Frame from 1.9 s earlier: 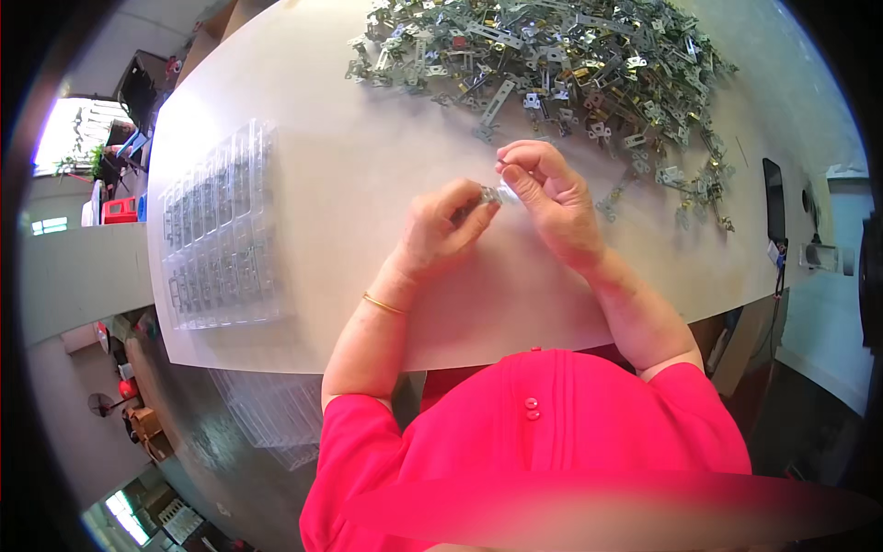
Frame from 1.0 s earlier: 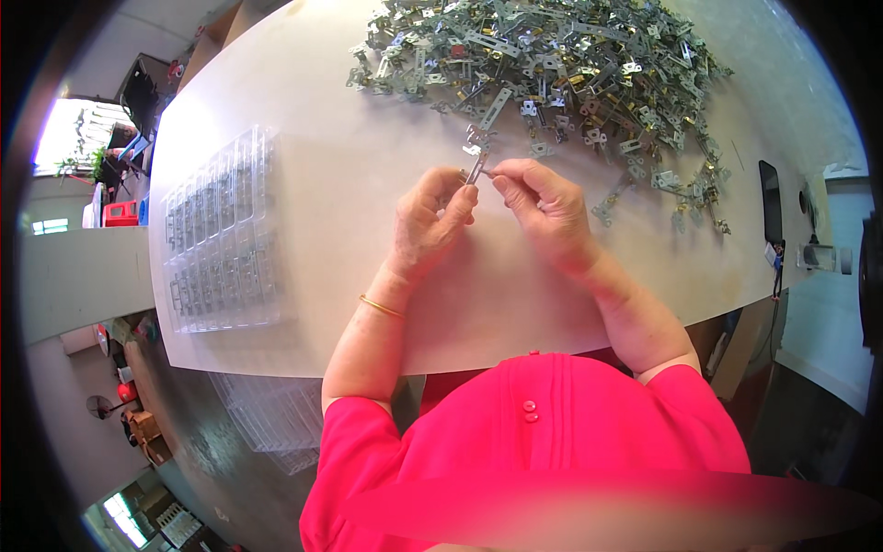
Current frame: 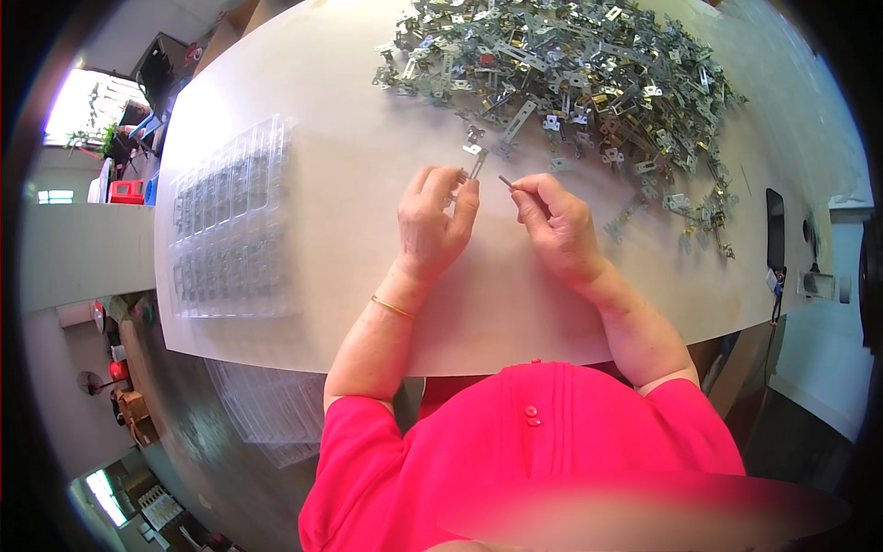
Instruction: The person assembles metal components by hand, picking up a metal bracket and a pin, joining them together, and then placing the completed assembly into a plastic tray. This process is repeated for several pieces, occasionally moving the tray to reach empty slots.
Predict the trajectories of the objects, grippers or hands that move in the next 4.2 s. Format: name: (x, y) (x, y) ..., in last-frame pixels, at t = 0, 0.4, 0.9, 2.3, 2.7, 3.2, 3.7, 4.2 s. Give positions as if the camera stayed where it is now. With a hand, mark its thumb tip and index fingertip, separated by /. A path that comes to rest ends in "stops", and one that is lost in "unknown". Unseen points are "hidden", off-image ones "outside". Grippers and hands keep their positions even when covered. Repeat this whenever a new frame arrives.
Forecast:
thin metal pin tool: (508, 184) (498, 194) (510, 192) hidden (502, 196) (475, 226) (474, 238) (496, 217)
slotted metal bracket: (476, 163) (451, 159) (430, 159) (255, 158) (263, 157) (263, 163) (262, 169) (262, 176)
left hand: (473, 184)/(466, 172) (448, 173)/(442, 174) (450, 170)/(433, 169) (261, 159)/(259, 171) (270, 158)/(264, 169) (427, 146)/(421, 149) (472, 157)/(464, 159) (410, 194)/(407, 194)

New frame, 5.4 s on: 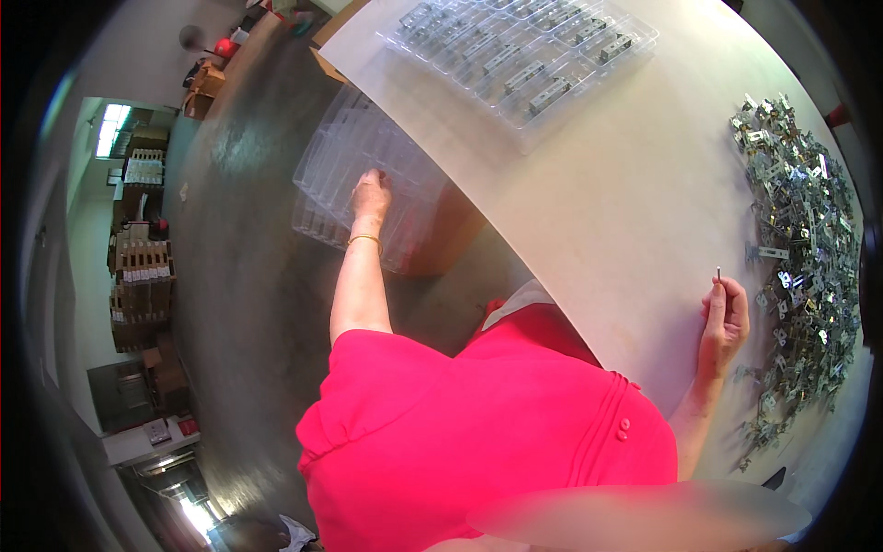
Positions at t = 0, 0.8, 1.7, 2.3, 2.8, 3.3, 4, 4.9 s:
thin metal pin tool: (719, 276) (715, 270) (702, 271) stops
clear plastic compartment tray: (370, 172) (308, 194) (500, 21) (521, 24) (522, 26) (525, 28) (521, 32) (530, 30)
left hand: (388, 177)/(380, 176) (308, 204)/(307, 202) (493, 28)/(489, 26) (514, 30)/(508, 25) (518, 30)/(510, 28) (521, 37)/(513, 33) (531, 41)/(518, 37) (537, 37)/(521, 27)

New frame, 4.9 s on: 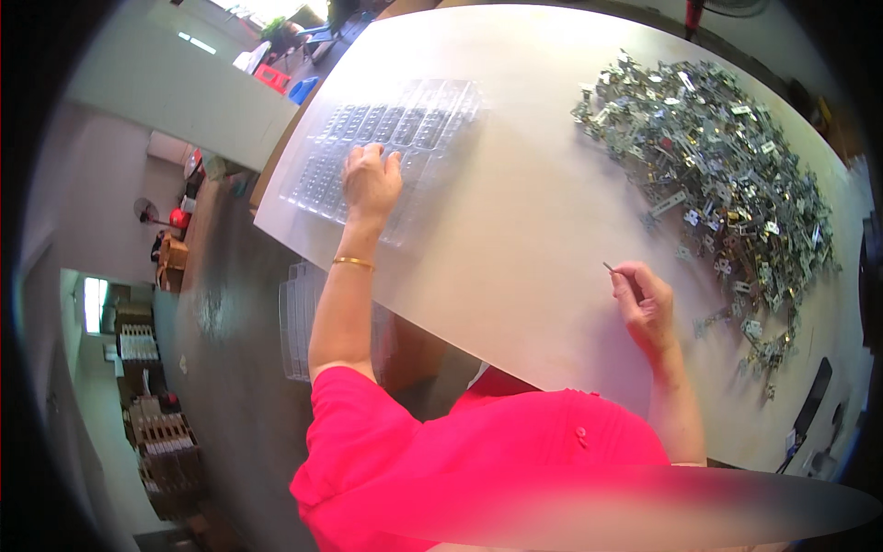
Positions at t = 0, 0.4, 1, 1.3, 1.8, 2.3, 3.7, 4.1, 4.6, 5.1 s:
thin metal pin tool: (610, 269) (601, 267) (643, 261) (639, 314) (647, 305) (641, 236) (617, 189) (614, 194) stops
slotted metal bracket: (708, 323) (708, 323) (708, 323) (708, 323) (709, 312) hidden (607, 214) (609, 208) (599, 192) (606, 196)
left hand: (394, 155)/(380, 152) (477, 165)/(478, 164) (638, 207)/(639, 206) (689, 307)/(696, 296) (670, 317)/(688, 310) (611, 270)/(618, 257) (610, 219)/(611, 202) (611, 212)/(620, 215) (602, 198)/(596, 189) (599, 202)/(601, 191)
right hand: (616, 277)/(618, 276) (612, 278)/(613, 273) (639, 273)/(646, 268) (638, 319)/(649, 311) (643, 314)/(658, 308) (640, 254)/(645, 246) (627, 197)/(630, 191) (622, 203)/(624, 194) (623, 207)/(626, 204) (619, 206)/(626, 190)

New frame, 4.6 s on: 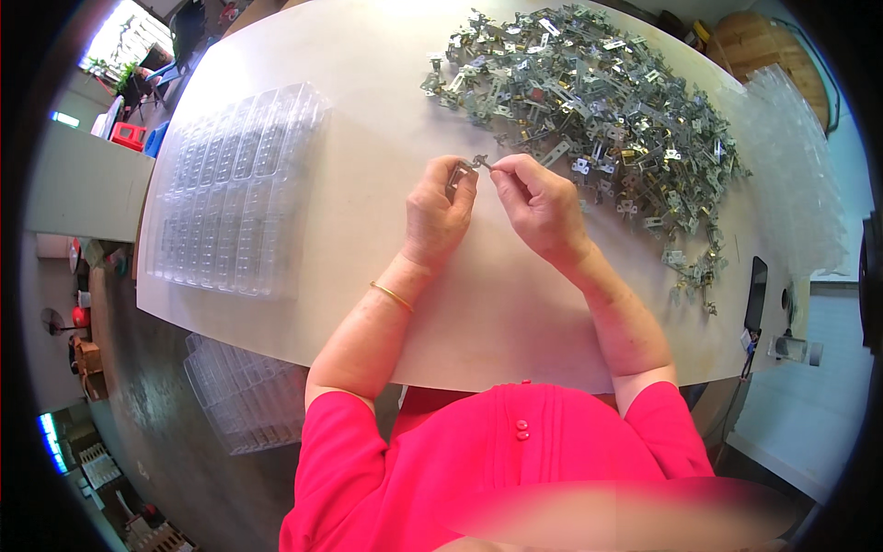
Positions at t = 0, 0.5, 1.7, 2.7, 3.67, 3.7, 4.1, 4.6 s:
thin metal pin tool: (488, 167) (482, 166) (490, 165) (506, 160) (525, 144) (525, 144) (500, 157) (488, 173)
slotted metal bracket: (469, 167) (478, 170) (470, 166) (505, 195) (480, 167) (479, 167) (465, 179) (475, 176)
left hand: (474, 172)/(465, 163) (472, 178)/(470, 165) (469, 171)/(466, 166) (494, 204)/(494, 191) (468, 177)/(484, 150) (464, 174)/(482, 150) (461, 164)/(476, 174) (470, 173)/(478, 184)
right hand: (500, 176)/(503, 173) (495, 176)/(500, 157) (498, 175)/(502, 177) (517, 169)/(518, 166) (530, 152)/(522, 153) (529, 153)/(520, 155) (507, 164)/(504, 164) (495, 182)/(500, 178)

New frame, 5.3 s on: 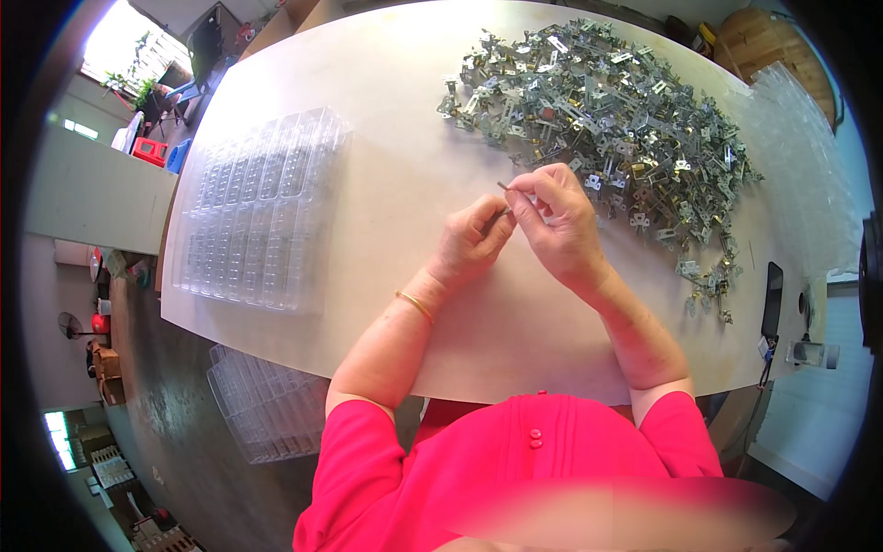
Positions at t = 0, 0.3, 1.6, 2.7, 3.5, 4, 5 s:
thin metal pin tool: (505, 188) (510, 177) (510, 192) (513, 178) (514, 198) (533, 172) (442, 276)
slotted metal bracket: (498, 215) (489, 188) (517, 221) (499, 183) (506, 181) (537, 206) (244, 143)
left hand: (508, 213)/(506, 216) (481, 190)/(492, 201) (515, 227)/(513, 225) (502, 207)/(502, 171) (508, 212)/(499, 168) (526, 233)/(539, 203) (247, 172)/(248, 164)
right hand: (517, 194)/(517, 188) (522, 189)/(524, 187) (520, 201)/(513, 200) (527, 187)/(524, 178) (528, 203)/(528, 200) (544, 177)/(538, 177) (453, 270)/(452, 266)

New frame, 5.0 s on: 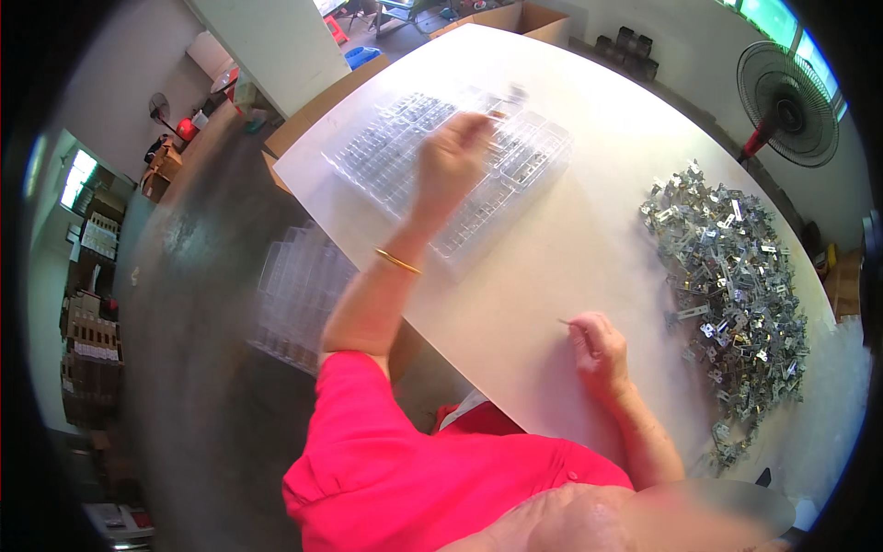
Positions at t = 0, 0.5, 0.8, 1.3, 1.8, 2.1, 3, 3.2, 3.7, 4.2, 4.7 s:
thin metal pin tool: (567, 323) (527, 330) (527, 331) (528, 330) (521, 330) (515, 328) (496, 335) (493, 333) (500, 334) (580, 311) (651, 287)
slotted metal bracket: (505, 106) (343, 119) (348, 122) (353, 135) hidden hidden hidden hidden hidden hidden hidden
slotted metal bracket: hidden hidden hidden hidden hidden hidden hidden hidden (726, 267) (627, 249) (643, 275)
left hand: (491, 130)/(494, 124) (339, 127)/(335, 129) (341, 127)/(336, 127) (344, 135)/(340, 135) (350, 124)/(348, 124) (460, 107)/(454, 104) (707, 269)/(719, 265) (712, 268)/(721, 270) (717, 262)/(721, 255) (633, 235)/(638, 237) (639, 271)/(629, 274)
right hand: (577, 324)/(581, 321) (541, 335)/(540, 329) (540, 337)/(540, 331) (541, 335)/(541, 329) (544, 336)/(542, 328) (535, 339)/(534, 332) (515, 344)/(516, 342) (510, 342)/(509, 338) (515, 343)/(509, 334) (592, 318)/(589, 314) (651, 298)/(644, 296)

